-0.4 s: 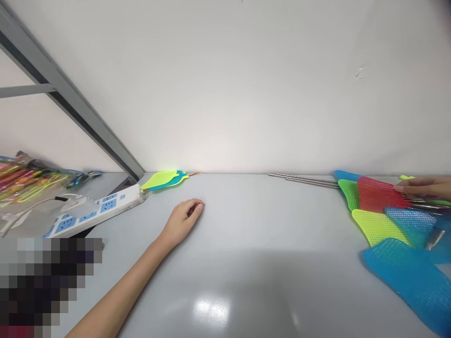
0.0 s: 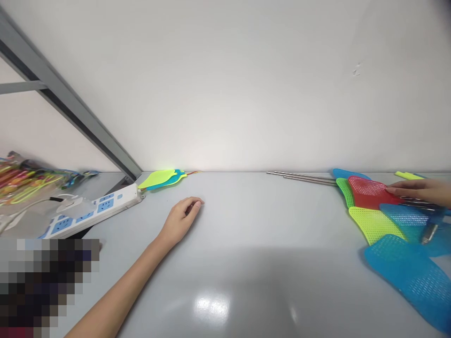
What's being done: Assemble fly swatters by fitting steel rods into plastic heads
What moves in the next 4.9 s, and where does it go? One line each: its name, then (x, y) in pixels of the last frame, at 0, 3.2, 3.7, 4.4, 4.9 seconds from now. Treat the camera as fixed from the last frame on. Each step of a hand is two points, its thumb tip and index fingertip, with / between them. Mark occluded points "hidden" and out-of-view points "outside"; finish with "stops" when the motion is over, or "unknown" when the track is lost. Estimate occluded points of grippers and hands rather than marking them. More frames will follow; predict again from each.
telescopic steel rod: hidden (407, 197) (416, 201) (415, 202) (406, 185)
pile of colorful fly swatters: (395, 223) (411, 236) (411, 239) (414, 241) (417, 246)
left hand: (200, 205)/(204, 205) (346, 197)/(337, 191) (300, 191)/(306, 192) (320, 199)/(316, 203) (311, 173)/(309, 180)
right hand: (388, 190)/(386, 191) (384, 200)/(403, 213) (385, 201)/(394, 208) (388, 201)/(391, 208) (384, 209)/(378, 208)

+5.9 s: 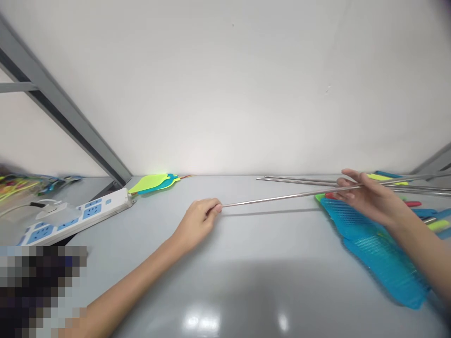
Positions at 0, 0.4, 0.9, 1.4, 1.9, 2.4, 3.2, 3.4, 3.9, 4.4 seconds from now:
telescopic steel rod: (321, 192) (296, 206) (290, 206) (292, 208) (292, 211) (293, 210) (292, 210) (291, 211) (291, 210) (292, 215)
left hand: (219, 206)/(219, 219) (203, 218)/(206, 223) (206, 219)/(209, 225) (206, 217)/(208, 224) (205, 216)/(203, 226) (207, 216)/(204, 226) (198, 210)/(189, 231) (197, 210)/(189, 231) (201, 212)/(188, 228) (203, 215)/(190, 228)
right hand: (358, 174)/(344, 172) (318, 188)/(314, 189) (311, 187)/(303, 189) (320, 186)/(310, 191) (309, 195)/(305, 197) (312, 196)/(304, 196) (327, 198)/(317, 199) (319, 199)/(314, 199) (319, 198)/(314, 199) (324, 198)/(321, 208)

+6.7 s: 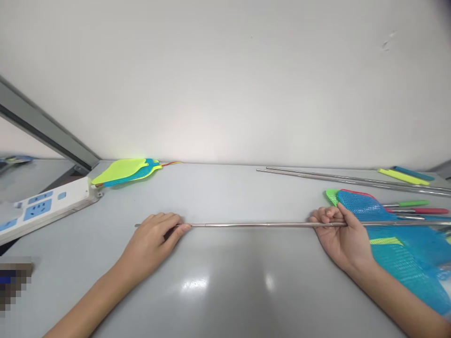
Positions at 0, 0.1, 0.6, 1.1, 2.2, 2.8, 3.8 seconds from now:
telescopic steel rod: (290, 224) (289, 222) (285, 222) (293, 224) (301, 228) (313, 230) (309, 224)
left hand: (188, 226)/(180, 235) (188, 226)/(180, 235) (186, 230)/(179, 238) (189, 228)/(174, 239) (188, 233)/(178, 244) (201, 238)/(190, 247) (202, 240)/(190, 247)
right hand: (338, 203)/(333, 215) (338, 202)/(334, 214) (339, 205)/(337, 217) (336, 200)/(334, 211) (333, 202)/(334, 205) (425, 212)/(433, 211) (431, 207)/(449, 216)

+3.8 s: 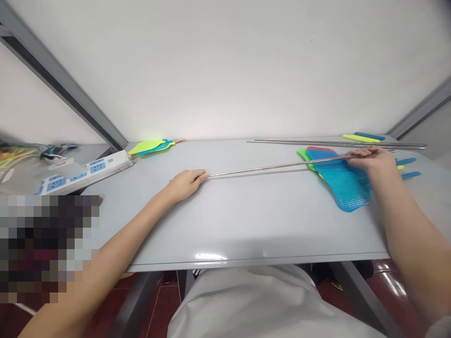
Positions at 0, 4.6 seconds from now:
telescopic steel rod: (280, 166) (270, 151)
left hand: (208, 177)/(200, 185) (198, 174)/(192, 185)
right hand: (366, 149)/(376, 152) (342, 127)/(328, 134)

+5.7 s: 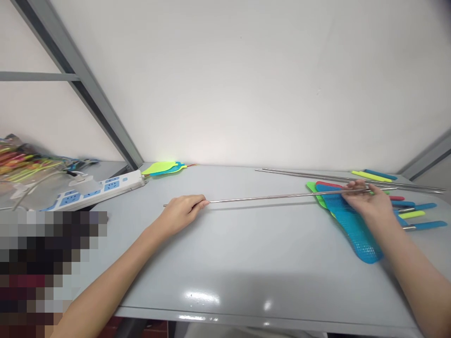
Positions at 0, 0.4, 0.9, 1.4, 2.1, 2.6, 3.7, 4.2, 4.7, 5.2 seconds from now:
telescopic steel rod: (283, 195) (284, 202) (285, 200) (282, 202) (289, 206) (286, 206) stops
left hand: (207, 202)/(202, 212) (209, 207)/(202, 214) (208, 204)/(199, 212) (203, 203)/(195, 212) (217, 214)/(209, 222) (222, 214)/(215, 225) (221, 213)/(216, 222) (219, 214)/(211, 223) stops
right hand: (366, 186)/(364, 180) (380, 194)/(392, 195) (418, 192)/(421, 198) (414, 198)/(421, 208) (409, 192)/(414, 201) (378, 188)/(382, 198) (362, 193)/(374, 199) (379, 192)/(390, 200) (372, 191)/(384, 198) (369, 192)/(381, 199)

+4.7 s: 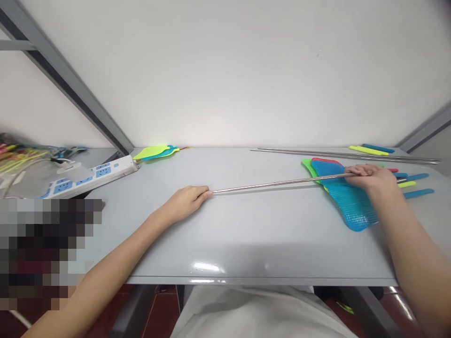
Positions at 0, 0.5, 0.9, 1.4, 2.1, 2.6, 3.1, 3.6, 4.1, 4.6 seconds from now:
left hand: (211, 193)/(202, 203) (211, 193)/(202, 202) (219, 199)/(211, 208) (221, 201)/(214, 209) (227, 204)/(220, 213) stops
right hand: (365, 165)/(376, 171) (362, 166)/(373, 173) (379, 165)/(386, 173) (368, 165)/(373, 174) (341, 168)/(346, 178) (335, 169)/(344, 176) (333, 169)/(343, 176) (336, 167)/(347, 174) (334, 168)/(346, 174) (333, 171)/(344, 175)

